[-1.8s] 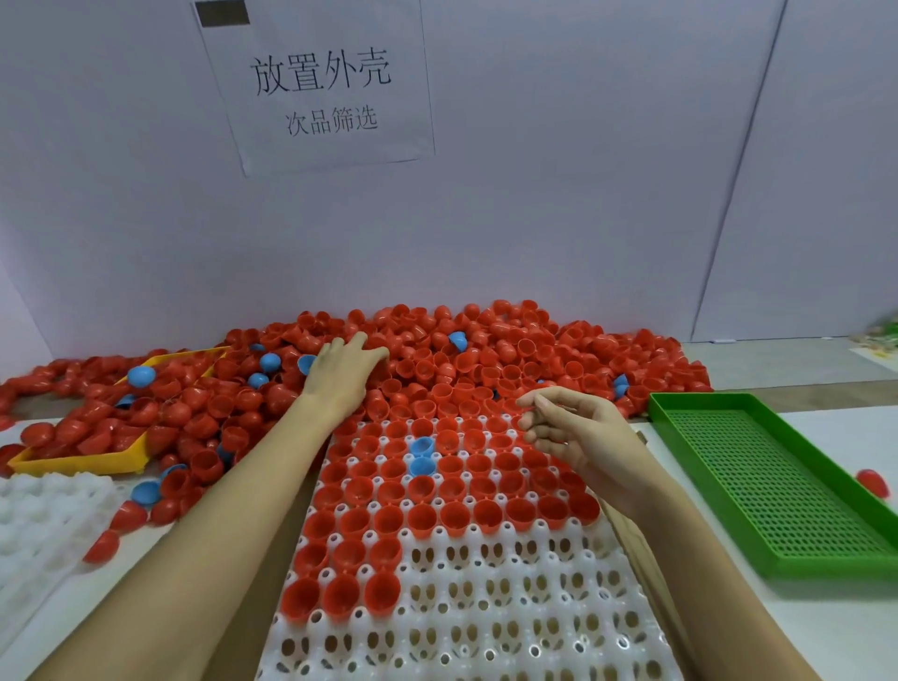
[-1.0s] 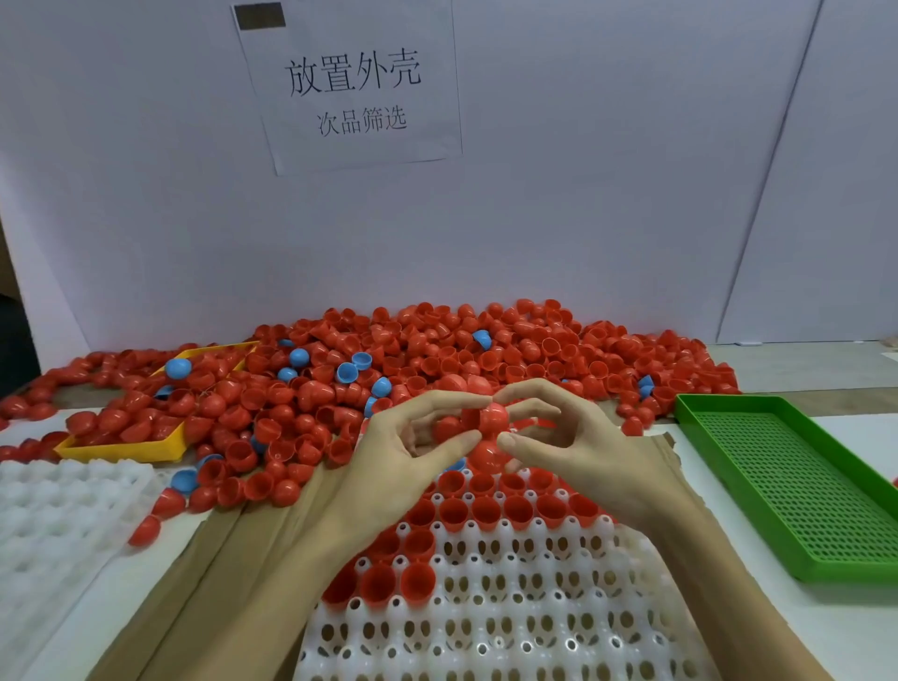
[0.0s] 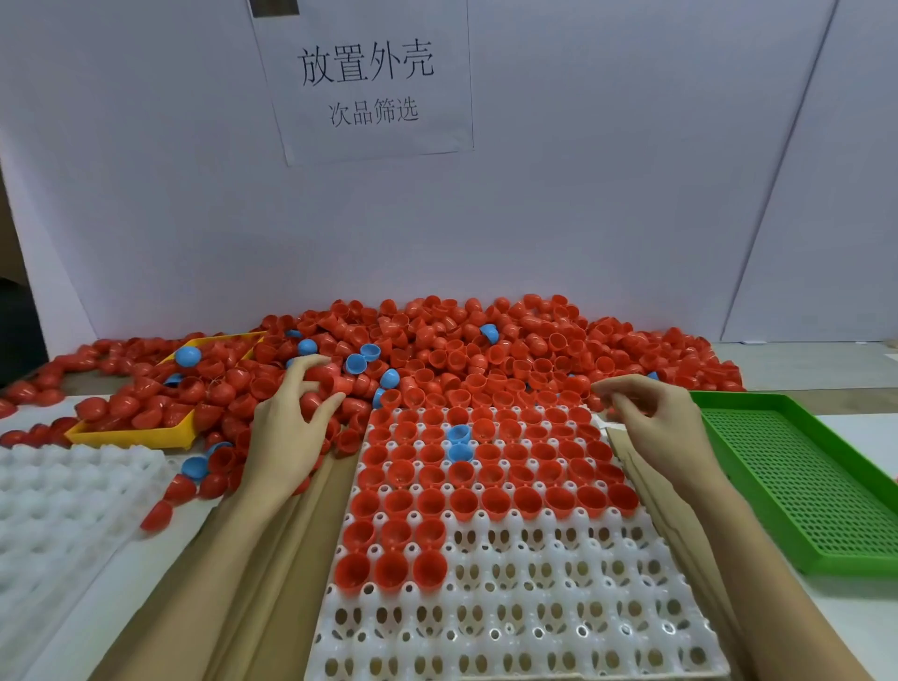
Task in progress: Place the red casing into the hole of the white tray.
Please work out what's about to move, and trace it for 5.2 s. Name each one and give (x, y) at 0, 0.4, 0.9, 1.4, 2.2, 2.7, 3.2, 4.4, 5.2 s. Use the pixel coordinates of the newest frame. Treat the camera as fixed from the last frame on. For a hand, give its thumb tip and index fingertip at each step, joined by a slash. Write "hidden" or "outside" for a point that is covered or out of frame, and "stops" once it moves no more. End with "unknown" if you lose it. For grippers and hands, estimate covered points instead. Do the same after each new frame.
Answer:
red two-cup casing: (321, 382) (341, 390) (482, 424) (472, 431) (487, 475) (465, 551) stops
red two-cup casing: hidden hidden hidden hidden hidden hidden hidden (504, 367) (486, 505)
red two-cup casing: hidden hidden hidden hidden hidden hidden hidden (519, 357) (507, 419)
left hand: (342, 395)/(330, 364) (371, 405)/(353, 381) (481, 453)/(471, 411) (463, 448)/(477, 408) (484, 485)/(490, 461) (469, 551)/(468, 543) (451, 474)/(442, 490) (481, 363)/(495, 355) (493, 428)/(504, 420)
right hand: (617, 393)/(594, 385) (577, 395)/(558, 387) (509, 431)/(502, 407) (596, 387)/(583, 354) (499, 471)/(481, 443) (554, 412)/(536, 398) (601, 391)/(581, 386) (603, 387)/(582, 386) (519, 436)/(506, 402)

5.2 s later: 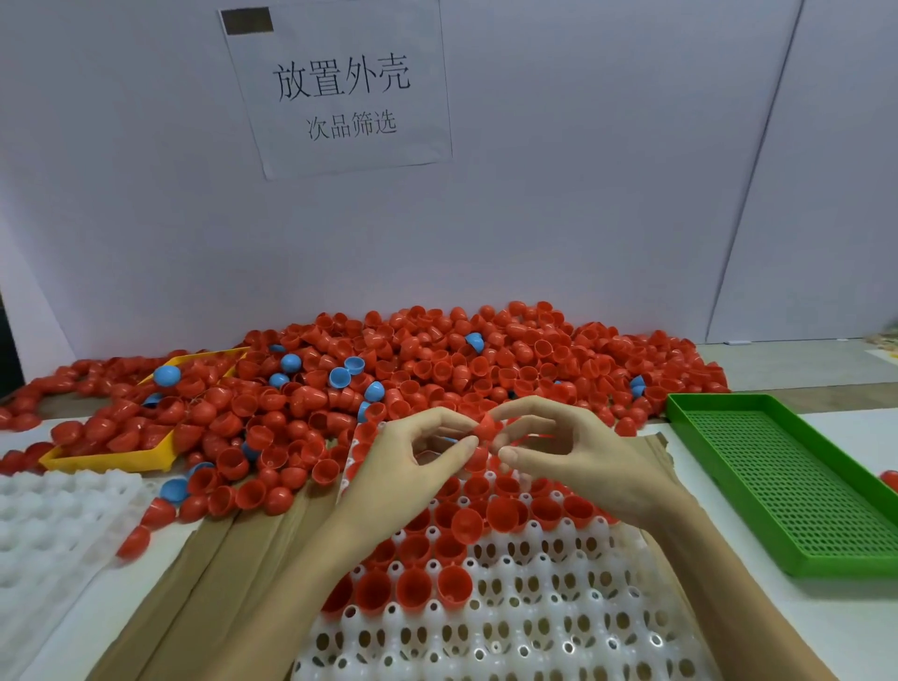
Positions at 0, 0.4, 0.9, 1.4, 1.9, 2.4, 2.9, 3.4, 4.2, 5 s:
red two-cup casing: (470, 520) (470, 520) (474, 520) (490, 509) (490, 533) (489, 548) (488, 564) stops
red two-cup casing: (488, 431) (487, 435) (518, 419) (526, 413) (528, 413) (539, 404) (592, 371) hidden hidden hidden
red two-cup casing: hidden hidden hidden hidden hidden hidden hidden hidden (462, 375) (497, 443)
left hand: (475, 440)/(486, 431) (486, 461)/(478, 428) (477, 525)/(511, 515) (481, 511)/(496, 498) (470, 519)/(494, 530) unknown
right hand: (500, 447)/(488, 413) (499, 441)/(486, 411) (532, 409)/(510, 396) (541, 401)/(520, 387) (547, 403)/(525, 390) (559, 396)/(539, 382) (600, 393)/(626, 364) (607, 398)/(606, 375) (586, 396)/(573, 385) (505, 444)/(487, 427)

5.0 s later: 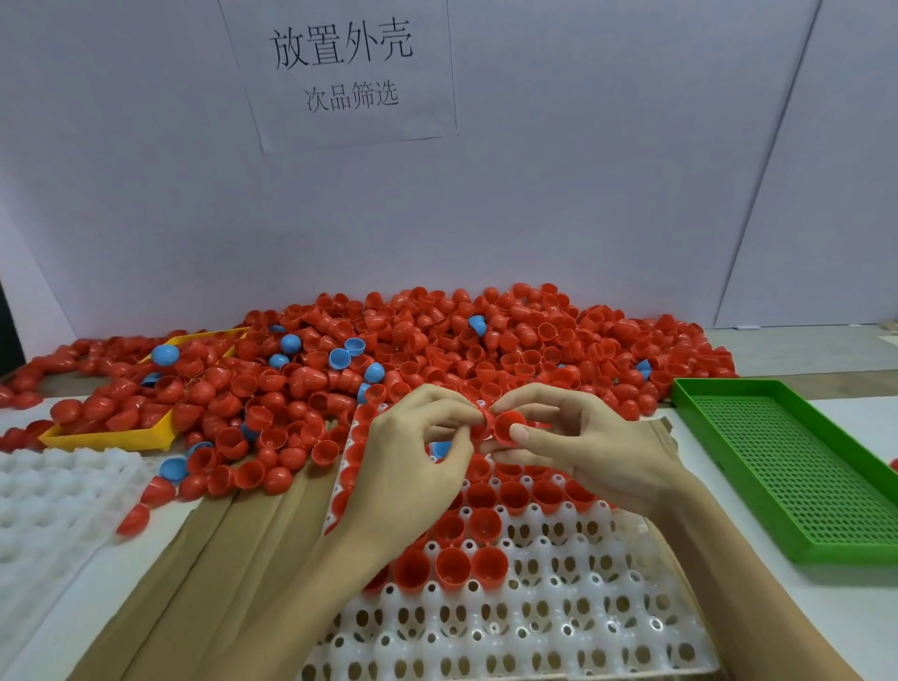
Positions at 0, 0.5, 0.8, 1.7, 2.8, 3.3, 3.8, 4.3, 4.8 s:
red two-cup casing: (498, 425) (502, 479) (530, 550) (520, 548) stops
red two-cup casing: hidden hidden hidden hidden (498, 395) (470, 405) (477, 418) (500, 433) (546, 524)
left hand: (466, 425)/(486, 421) (510, 481)/(514, 475) (538, 542)/(527, 558) (396, 407)/(390, 421) (477, 424)/(469, 366) (462, 418)/(453, 381) (469, 427)/(461, 424) (484, 443)/(493, 413) (549, 515)/(562, 503)
right hand: (506, 427)/(488, 409) (544, 390)/(519, 397) (565, 374)/(537, 381) (612, 394)/(580, 341) (516, 381)/(498, 393) (546, 380)/(557, 313) (496, 414)/(478, 395) (515, 406)/(482, 407) (566, 373)/(533, 377)

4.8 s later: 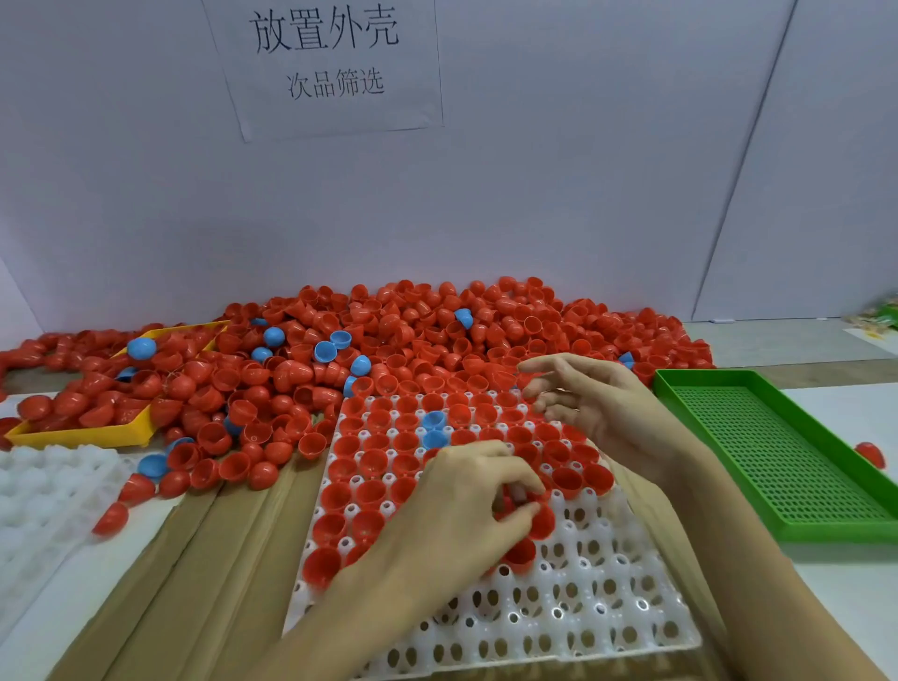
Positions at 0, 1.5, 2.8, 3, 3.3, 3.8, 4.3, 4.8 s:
red two-cup casing: (536, 511) (552, 532) stops
red two-cup casing: hidden (578, 373) (490, 456) (512, 467) (576, 510) (599, 542) (578, 454) hidden
left hand: (539, 502)/(552, 490) (417, 412)/(413, 419) (487, 453)/(495, 435) (506, 472)/(517, 453) (580, 500)/(593, 484) (581, 508)/(594, 522) (561, 452)/(563, 443) (201, 333)/(201, 339)
right hand: (554, 363)/(522, 367) (577, 385)/(573, 362) (489, 419)/(478, 431) (538, 370)/(508, 395) (580, 347)/(546, 370) (623, 339)/(591, 357) (599, 341)/(569, 358) (586, 347)/(556, 363)

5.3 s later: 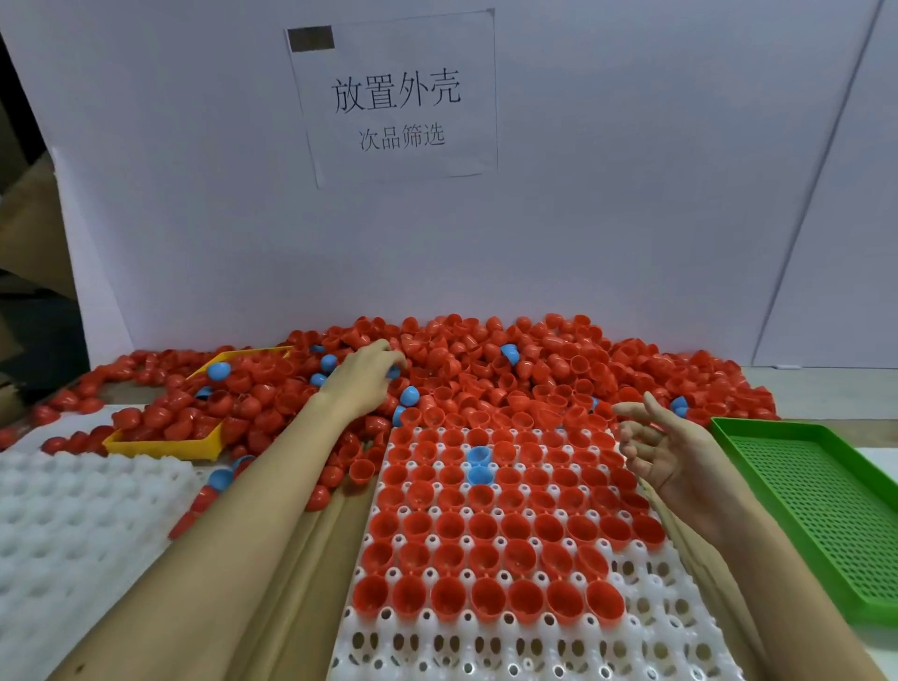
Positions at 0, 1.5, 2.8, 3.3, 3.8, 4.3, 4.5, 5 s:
red two-cup casing: hidden (536, 476) (638, 563) (653, 597) (645, 579) stops
red two-cup casing: hidden hidden hidden hidden hidden (484, 361) (539, 385) (555, 442)
left hand: (379, 373)/(399, 364) (524, 477)/(516, 477) (652, 554)/(648, 548) (666, 567)/(631, 567) (491, 408)/(507, 391) (488, 374)/(495, 360) (540, 405)/(542, 359) (546, 455)/(551, 438)
right hand: (640, 395)/(608, 408) (542, 491)/(536, 462) (637, 392)/(606, 399) (653, 394)/(622, 397) (656, 393)/(625, 398) (651, 396)/(622, 400) (631, 401)/(604, 400) (586, 440)/(561, 425)

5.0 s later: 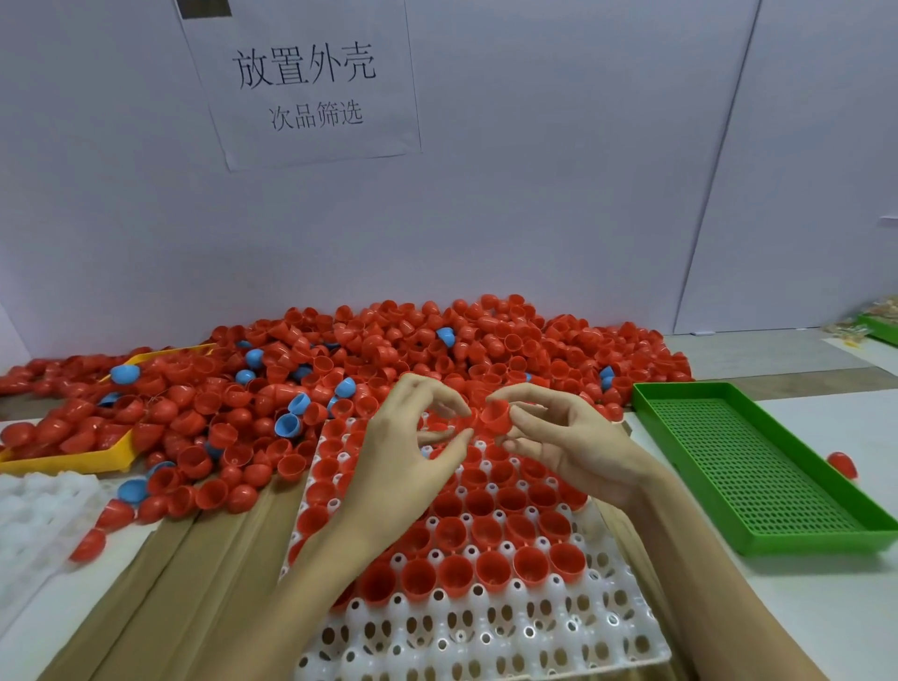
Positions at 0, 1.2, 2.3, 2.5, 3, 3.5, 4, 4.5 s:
red two-cup casing: (484, 418) (605, 550) (594, 537) stops
red two-cup casing: hidden hidden hidden (537, 381) (535, 342) (426, 427) (422, 416) (415, 427)
left hand: (468, 431)/(470, 413) (611, 516)/(586, 513) (327, 410)/(327, 432) (329, 407)/(330, 424) (342, 408)/(343, 419) (448, 447)/(428, 384) (419, 425)/(413, 400) (396, 426)/(400, 420)
right hand: (505, 413)/(483, 401) (589, 362)/(563, 369) (554, 400)/(538, 362) (537, 395)/(524, 372) (535, 350)/(541, 333) (443, 441)/(436, 417) (453, 419)/(444, 400) (548, 373)/(555, 346)

